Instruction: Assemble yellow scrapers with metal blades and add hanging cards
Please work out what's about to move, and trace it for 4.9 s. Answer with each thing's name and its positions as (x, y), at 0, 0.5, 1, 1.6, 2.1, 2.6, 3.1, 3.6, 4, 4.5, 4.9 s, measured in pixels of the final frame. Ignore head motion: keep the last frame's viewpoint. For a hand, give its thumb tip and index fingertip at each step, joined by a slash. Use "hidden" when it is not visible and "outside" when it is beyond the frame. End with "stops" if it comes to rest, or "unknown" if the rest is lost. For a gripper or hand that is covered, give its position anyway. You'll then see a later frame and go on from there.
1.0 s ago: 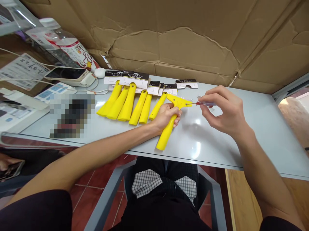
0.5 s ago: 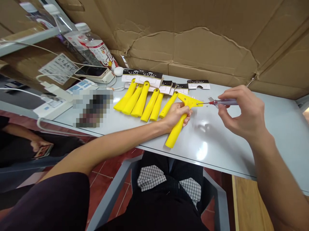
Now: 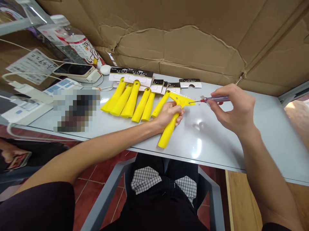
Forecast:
left hand: (184, 112)/(181, 112) (184, 113)/(181, 112) (184, 114)/(180, 114) (184, 115)/(180, 116) (185, 115)/(179, 116) (184, 115)/(179, 118) (185, 116)/(180, 117) stops
right hand: (209, 101)/(210, 99) (215, 96)/(214, 98) (211, 105)/(209, 102) (209, 102)/(211, 106) (207, 103)/(214, 103) (211, 104)/(210, 101) (209, 102)/(213, 106) (210, 103)/(215, 104) (209, 101)/(216, 106) (207, 106)/(208, 105) (208, 106)/(210, 104)

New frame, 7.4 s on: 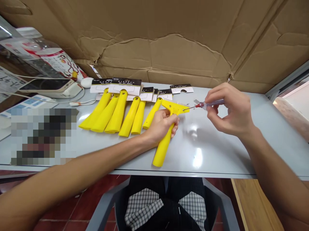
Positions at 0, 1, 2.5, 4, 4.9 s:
right hand: (208, 109)/(205, 107) (198, 110)/(210, 96) (205, 107)/(206, 105) (205, 109)/(208, 110) (202, 108)/(207, 110)

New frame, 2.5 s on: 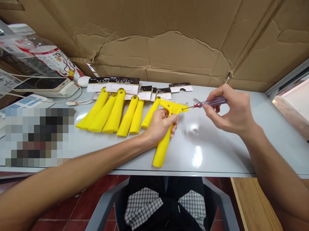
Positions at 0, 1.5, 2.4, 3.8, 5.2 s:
yellow scraper: (167, 133) (166, 134) (167, 133) (167, 133) (167, 125)
small clear-handled screwdriver: (205, 104) (207, 106) (207, 104) (205, 105) (220, 100)
left hand: (179, 121)/(175, 122) (179, 122)/(175, 122) (179, 121)/(175, 122) (179, 121)/(175, 121) (171, 108)/(174, 111)
right hand: (204, 106)/(205, 104) (204, 107)/(208, 109) (202, 107)/(206, 108) (201, 109)/(203, 109) (218, 102)/(215, 101)

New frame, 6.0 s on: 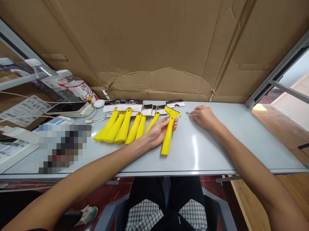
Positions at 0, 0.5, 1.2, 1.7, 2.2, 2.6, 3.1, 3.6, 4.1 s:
yellow scraper: (169, 130) (173, 132) (172, 136) (171, 136) (172, 136) (171, 136) (171, 136) (171, 135) (169, 131)
left hand: (170, 120)/(173, 118) (176, 122)/(172, 121) (183, 128)/(176, 125) (182, 127)/(176, 125) (182, 127)/(176, 125) (182, 128)/(176, 124) (182, 127)/(176, 125) (181, 126)/(175, 126) (177, 121)/(169, 122)
right hand: (195, 114)/(192, 114) (188, 118)/(186, 121) (182, 119)/(181, 121) (181, 120)/(180, 122) (186, 121)/(179, 122) (188, 121)/(179, 122) (189, 120)/(180, 122) (192, 116)/(184, 115) (187, 114)/(185, 115)

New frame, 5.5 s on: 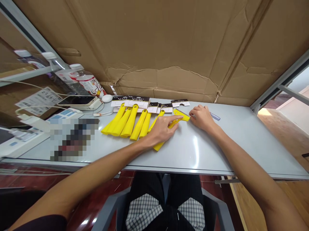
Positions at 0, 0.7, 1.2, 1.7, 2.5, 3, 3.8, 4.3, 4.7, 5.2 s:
yellow scraper: (170, 128) (172, 130) (173, 132) stops
small clear-handled screwdriver: (214, 116) (214, 116) (214, 116) (214, 116) (214, 116) (214, 116) (209, 113) (208, 112) (197, 114) (193, 117)
left hand: (179, 125)/(184, 118) (181, 121)/(178, 115) (182, 123)/(180, 118) (184, 122)/(179, 118) stops
right hand: (192, 115)/(189, 117) (197, 113)/(194, 115) (188, 116)/(188, 115) (184, 118)/(184, 117) (181, 117)/(182, 116) (181, 117)/(182, 116) (192, 111)/(194, 110) (207, 115)/(205, 113) (196, 115)/(191, 116) (192, 118)/(187, 118)

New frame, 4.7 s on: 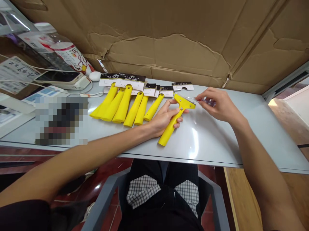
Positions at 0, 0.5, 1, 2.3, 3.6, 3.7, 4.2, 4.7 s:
small clear-handled screwdriver: (205, 100) (200, 103) (195, 97) (197, 95) (196, 97) stops
right hand: (201, 102)/(195, 102) (196, 104)/(190, 104) (192, 98)/(190, 100) (197, 96)/(196, 93) (194, 96)/(199, 98) (195, 96)/(199, 98) (193, 96)/(200, 99) (198, 99)/(200, 99)

